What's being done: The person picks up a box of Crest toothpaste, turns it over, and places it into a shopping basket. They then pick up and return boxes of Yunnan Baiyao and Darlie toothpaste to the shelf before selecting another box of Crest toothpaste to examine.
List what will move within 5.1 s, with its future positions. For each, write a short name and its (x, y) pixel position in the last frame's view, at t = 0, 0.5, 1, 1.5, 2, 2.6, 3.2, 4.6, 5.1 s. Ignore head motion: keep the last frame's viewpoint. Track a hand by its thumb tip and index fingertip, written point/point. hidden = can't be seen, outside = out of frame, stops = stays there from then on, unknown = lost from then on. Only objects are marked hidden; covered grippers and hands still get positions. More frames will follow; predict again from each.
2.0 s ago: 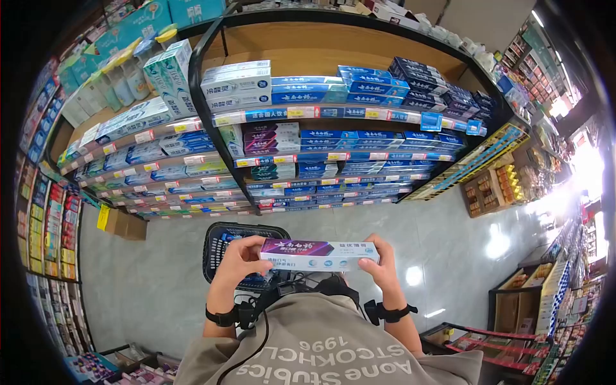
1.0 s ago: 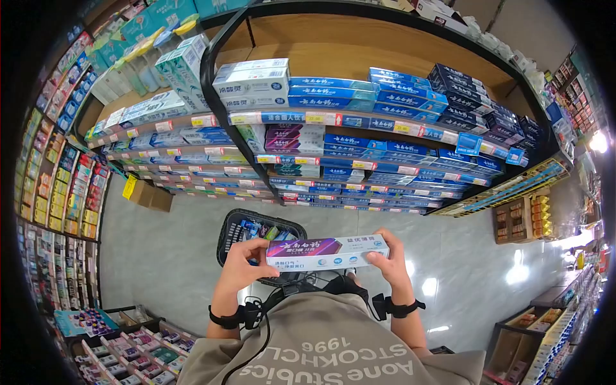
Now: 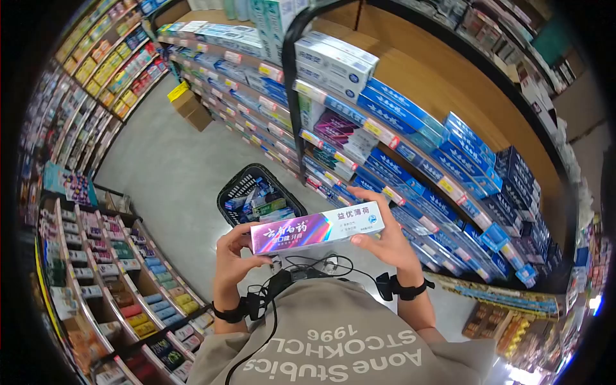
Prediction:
purple and white Yunnan Baiyao toothpaste box: (317, 229) (282, 236) (258, 238) (251, 238) (231, 238) (262, 234) (265, 229) (219, 239) (254, 238)
left hand: (273, 262)/(261, 226) (240, 261)/(228, 226) (218, 251)/(213, 219) (215, 248)/(213, 219) (204, 254)/(199, 226) (225, 245)/(224, 215) (226, 239)/(227, 207) (195, 258)/(185, 232) (219, 252)/(218, 218)
right hand: (349, 241)/(357, 194) (312, 248)/(339, 176) (290, 264)/(322, 191) (282, 262)/(308, 204) (264, 257)/(273, 209) (293, 256)/(314, 219) (297, 251)/(319, 215) (253, 249)/(254, 210) (290, 255)/(305, 221)

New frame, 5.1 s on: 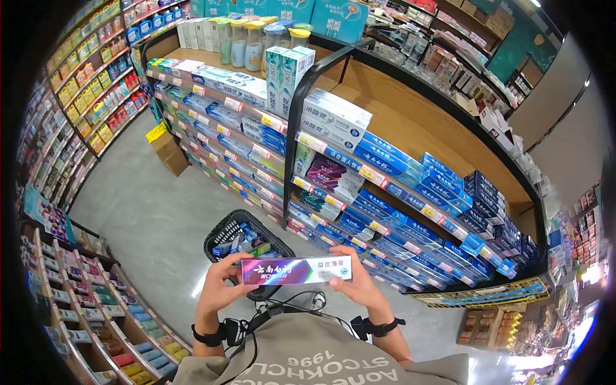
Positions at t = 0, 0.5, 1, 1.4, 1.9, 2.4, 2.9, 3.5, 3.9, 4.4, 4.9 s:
purple and white Yunnan Baiyao toothpaste box: (296, 270) (297, 290) (336, 211) (336, 179) stops
left hand: (256, 289)/(251, 258) (253, 291)/(261, 268) (228, 279)/(227, 259) (191, 302)/(192, 292) (190, 305)/(191, 296) (204, 296)/(207, 287) (207, 291)/(211, 284) (205, 291)/(209, 284) (180, 284)/(183, 275) unknown
right hand: (327, 281)/(333, 252) (327, 305)/(322, 287) (346, 228)/(349, 226) (343, 192)/(356, 182) (344, 190)/(350, 176) (346, 197)/(350, 179) (347, 196)/(351, 180) (346, 195)/(351, 178) (335, 231)/(339, 213) (333, 283)/(336, 279) (311, 266)/(313, 262)

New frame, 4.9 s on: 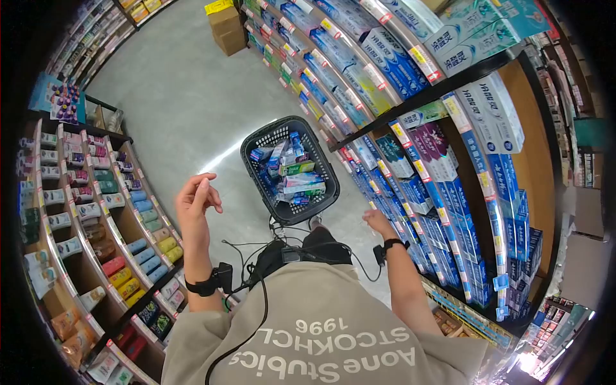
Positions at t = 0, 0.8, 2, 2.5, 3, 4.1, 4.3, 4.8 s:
blue Yunnan Baiyao toothpaste box: hidden hidden hidden hidden (319, 243) (411, 367) (411, 370) (401, 370)
left hand: (204, 181)/(214, 177) (245, 203)/(244, 198) (264, 235)/(260, 229) unknown
right hand: (362, 217)/(364, 213) (308, 189)/(313, 176) (300, 163)/(304, 153) unknown

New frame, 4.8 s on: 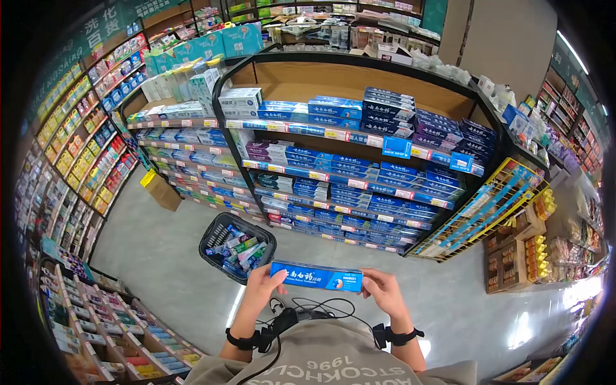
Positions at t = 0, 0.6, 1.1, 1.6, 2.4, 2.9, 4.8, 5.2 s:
blue Yunnan Baiyao toothpaste box: (316, 277) (311, 267) (306, 273) (313, 273) (317, 283) (313, 285) hidden (284, 178)
left hand: (284, 273)/(286, 276) (278, 270)/(280, 270) (275, 279)/(276, 274) (280, 279)/(282, 274) (284, 292)/(280, 276) (276, 293)/(273, 278) unknown
right hand: (362, 280)/(356, 274) (357, 265)/(349, 256) (352, 266)/(343, 259) (358, 266)/(350, 261) (360, 289)/(356, 270) (354, 288)/(351, 271) unknown

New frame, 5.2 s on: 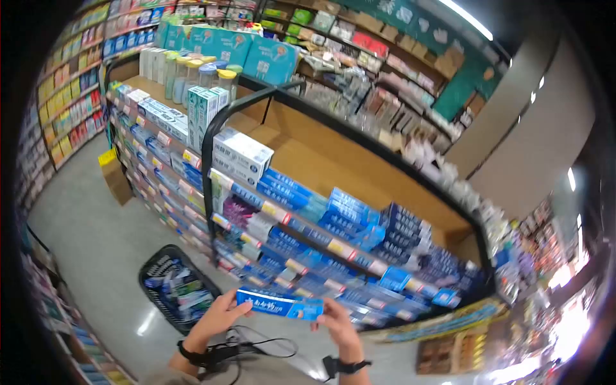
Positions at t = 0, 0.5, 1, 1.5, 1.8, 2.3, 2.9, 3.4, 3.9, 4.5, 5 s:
blue Yunnan Baiyao toothpaste box: (279, 305) (285, 288) (291, 270) (320, 298) (340, 306) (347, 313) (318, 289) (302, 299) (314, 296) (365, 202) (356, 202)

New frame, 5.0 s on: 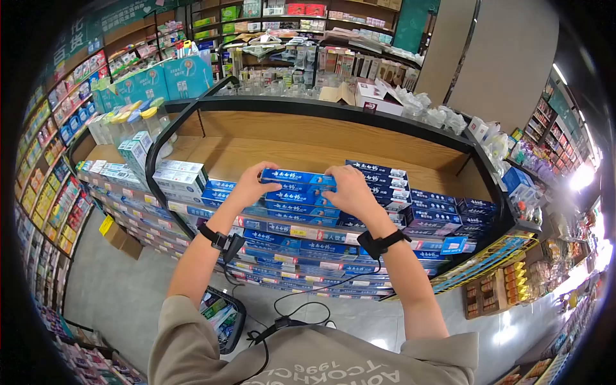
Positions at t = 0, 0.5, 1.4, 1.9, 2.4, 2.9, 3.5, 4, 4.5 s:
blue Yunnan Baiyao toothpaste box: (298, 179) (303, 195) (300, 197) stops
left hand: (279, 186)/(279, 171) (286, 216)/(292, 180) (285, 217)/(295, 180) (283, 216)/(290, 175) (228, 308)/(223, 300) (214, 358)/(208, 351) (242, 343)/(241, 332) outside outside/(262, 373)
right hand: (328, 192)/(329, 178) (323, 220)/(321, 182) (324, 218)/(318, 183) (323, 219)/(320, 182) (317, 299)/(310, 286) (273, 321)/(267, 312) (205, 342)/(202, 339) (194, 329)/(193, 326) (178, 309)/(176, 305)

